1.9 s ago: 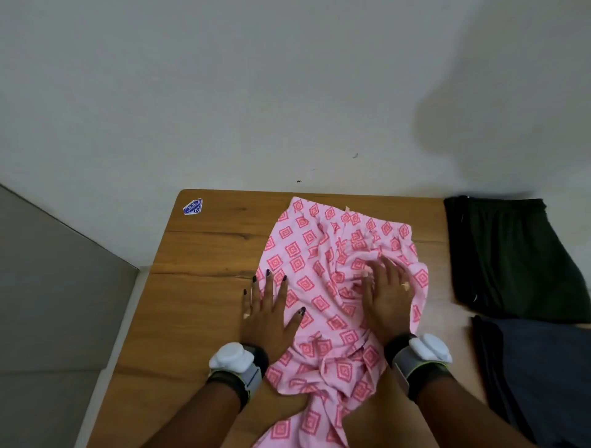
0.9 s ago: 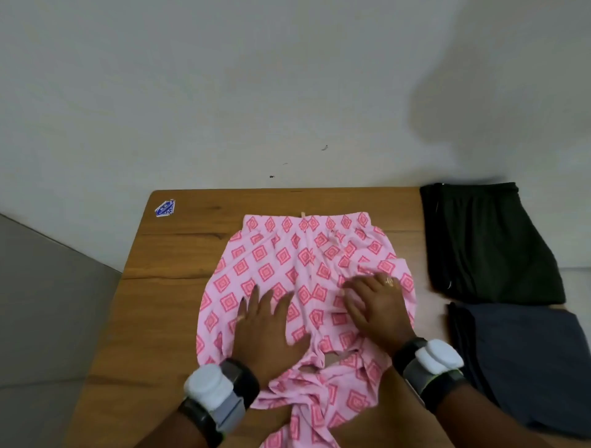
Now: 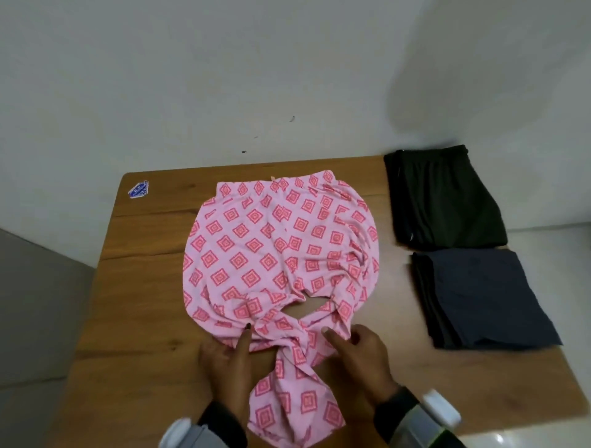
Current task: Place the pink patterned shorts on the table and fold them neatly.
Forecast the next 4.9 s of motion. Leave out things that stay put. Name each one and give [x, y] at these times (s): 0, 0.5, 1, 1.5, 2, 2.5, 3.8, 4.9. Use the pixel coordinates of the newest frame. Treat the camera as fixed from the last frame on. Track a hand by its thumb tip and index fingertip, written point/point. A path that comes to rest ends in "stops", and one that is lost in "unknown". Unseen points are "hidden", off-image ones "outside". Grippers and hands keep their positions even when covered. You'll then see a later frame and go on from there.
pink patterned shorts: [286, 282] [274, 298] [261, 310] [263, 307] [270, 293] [280, 255] [302, 265] [284, 274]
left hand: [252, 320]/[239, 320] [202, 326]/[217, 320] [208, 432]/[219, 415] [182, 393]/[162, 362] [280, 355]/[240, 308] [249, 238]/[258, 221] [163, 246]/[155, 264] [126, 329]/[123, 319]
right hand: [322, 330]/[330, 337] [374, 335]/[381, 349] [232, 402]/[245, 409] [278, 343]/[279, 340] [293, 308]/[289, 275] [244, 290]/[247, 264] [320, 239]/[327, 220] [247, 356]/[247, 331]

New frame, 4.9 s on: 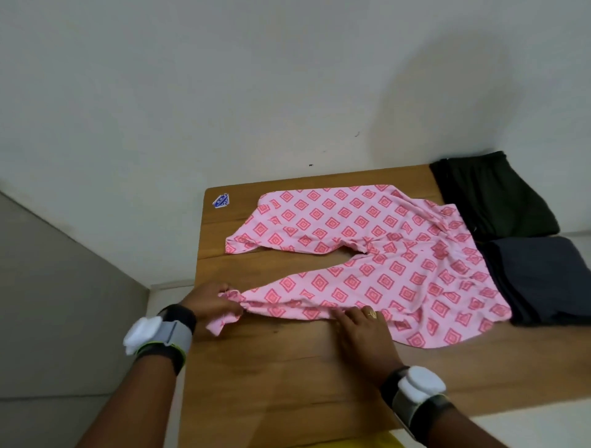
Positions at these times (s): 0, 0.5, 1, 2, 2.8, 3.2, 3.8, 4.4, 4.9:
pink patterned shorts: [374, 259] [374, 259] [371, 252] [368, 262] [361, 268] [358, 269] [344, 278] [341, 301] [347, 303]
left hand: [247, 308]/[238, 302] [233, 288]/[235, 305] [203, 253]/[217, 259] [241, 258]/[224, 256] [241, 193]/[252, 192] [215, 190]/[207, 191] [154, 287]/[159, 281] [147, 306]/[149, 291] [212, 279]/[184, 286]
right hand: [343, 336]/[338, 314] [337, 329]/[342, 327] [368, 283]/[368, 280] [379, 284]/[377, 286] [426, 209]/[436, 204] [446, 191]/[456, 194] [486, 252]/[492, 252] [480, 271]/[490, 263] [475, 292]/[492, 281]

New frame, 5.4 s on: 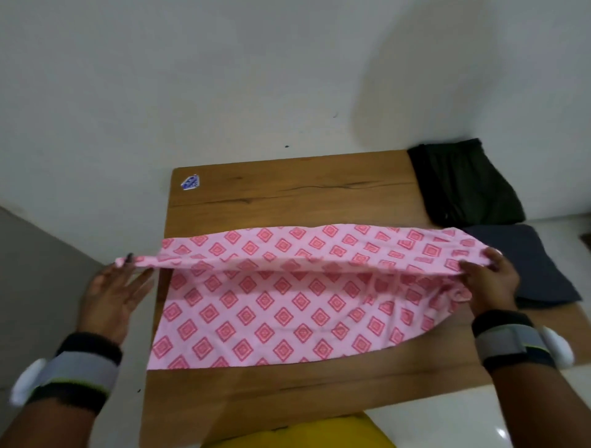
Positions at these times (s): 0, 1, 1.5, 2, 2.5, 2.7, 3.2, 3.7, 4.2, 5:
pink patterned shorts: [314, 291] [319, 294] [314, 270] [306, 194] [308, 241] [311, 241] [316, 238] [303, 285] [304, 281] [313, 295]
left hand: [126, 267]/[129, 262] [214, 283]/[204, 250] [186, 232]/[181, 233] [153, 246]/[156, 236] [179, 278]/[162, 283] [174, 282]/[158, 289] [146, 286]/[152, 296] [128, 312]/[123, 335] [330, 314]/[320, 288] [300, 354]/[299, 333]
right hand: [461, 266]/[477, 250] [434, 260]/[431, 230] [441, 236]/[438, 223] [452, 209]/[459, 188] [427, 238]/[442, 221] [434, 229]/[451, 240] [454, 208]/[463, 216] [438, 283]/[449, 273] [435, 259]/[450, 258] [343, 382]/[335, 358]

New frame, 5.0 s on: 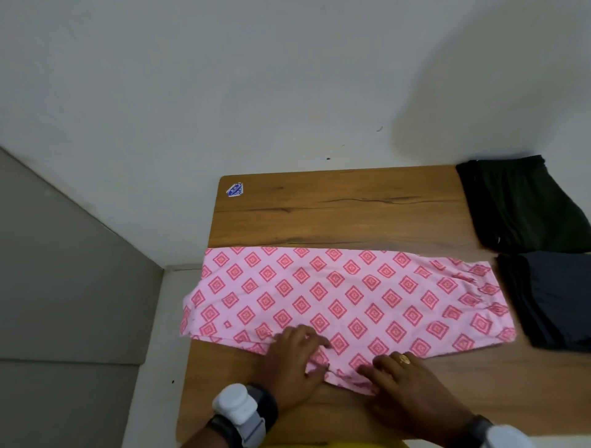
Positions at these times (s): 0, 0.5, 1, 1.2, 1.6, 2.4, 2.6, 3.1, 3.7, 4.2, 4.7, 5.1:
pink patterned shorts: [346, 309] [347, 330] [342, 327] [342, 328] [348, 329] [349, 281] [350, 273] [343, 272] [346, 272] [345, 278] stops
left hand: [330, 369]/[331, 347] [299, 342]/[288, 327] [214, 314]/[208, 329] [184, 302]/[183, 304] [182, 288]/[186, 297] [200, 237]/[196, 237] [208, 230]/[194, 224] [339, 335]/[346, 321] [328, 310]/[326, 309] [320, 329]/[319, 323] [267, 282]/[257, 258] [254, 282]/[226, 265]
right hand: [374, 405]/[366, 378] [376, 388]/[380, 396] [321, 326]/[325, 334] [323, 331]/[327, 335] [373, 296]/[377, 279] [403, 239]/[421, 227] [403, 229]/[422, 218] [387, 348]/[384, 331] [388, 334]/[392, 328] [391, 355]/[393, 348] [399, 362]/[384, 342] [399, 355]/[383, 343]

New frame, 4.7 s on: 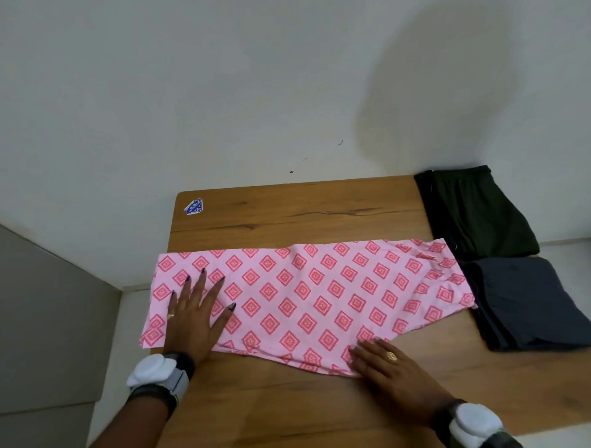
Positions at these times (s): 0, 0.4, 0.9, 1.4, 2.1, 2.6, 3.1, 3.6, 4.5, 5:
pink patterned shorts: [311, 300] [310, 300] [310, 292] [305, 294] [305, 297] [352, 288] [294, 282] [271, 296] stops
left hand: [231, 308]/[219, 281] [216, 309]/[185, 291] [311, 320]/[302, 302] [339, 347]/[330, 305] [372, 340]/[358, 298] [365, 346]/[361, 307] [226, 245]/[271, 251] [220, 276]/[220, 270] [282, 284]/[270, 256] [262, 278]/[247, 254]
right hand: [369, 381]/[353, 361] [368, 374]/[353, 362] [342, 297]/[335, 292] [371, 313]/[380, 283] [434, 279]/[451, 277] [484, 250]/[503, 259] [248, 284]/[265, 240] [273, 333]/[279, 311] [282, 292]/[285, 269] [293, 295]/[297, 265]

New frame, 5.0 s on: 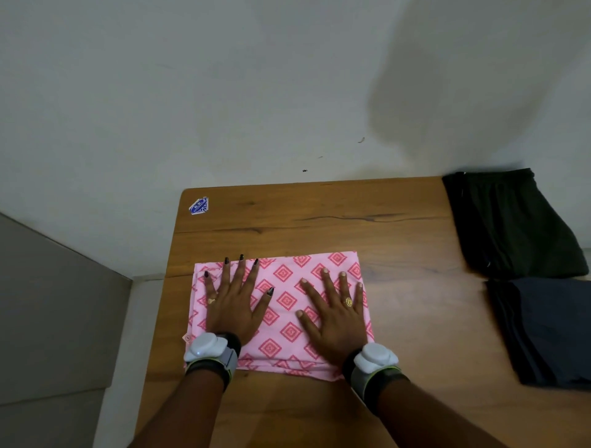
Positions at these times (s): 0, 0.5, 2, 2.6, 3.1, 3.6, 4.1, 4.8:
pink patterned shorts: [280, 314] [292, 316] [256, 321] [244, 325] [245, 326] [249, 313] [270, 331] [435, 342]
left hand: [268, 290]/[253, 261] [274, 272]/[257, 245] [213, 308]/[222, 294] [218, 296]/[204, 276] [239, 292]/[226, 263] [239, 290]/[221, 262] [262, 311]/[243, 285] [433, 334]/[371, 299]
right hand: [301, 311]/[306, 278] [314, 310]/[316, 278] [217, 286]/[230, 277] [250, 314]/[249, 299] [231, 317]/[240, 292] [246, 308]/[248, 276] [266, 325]/[265, 296] [434, 337]/[427, 300]

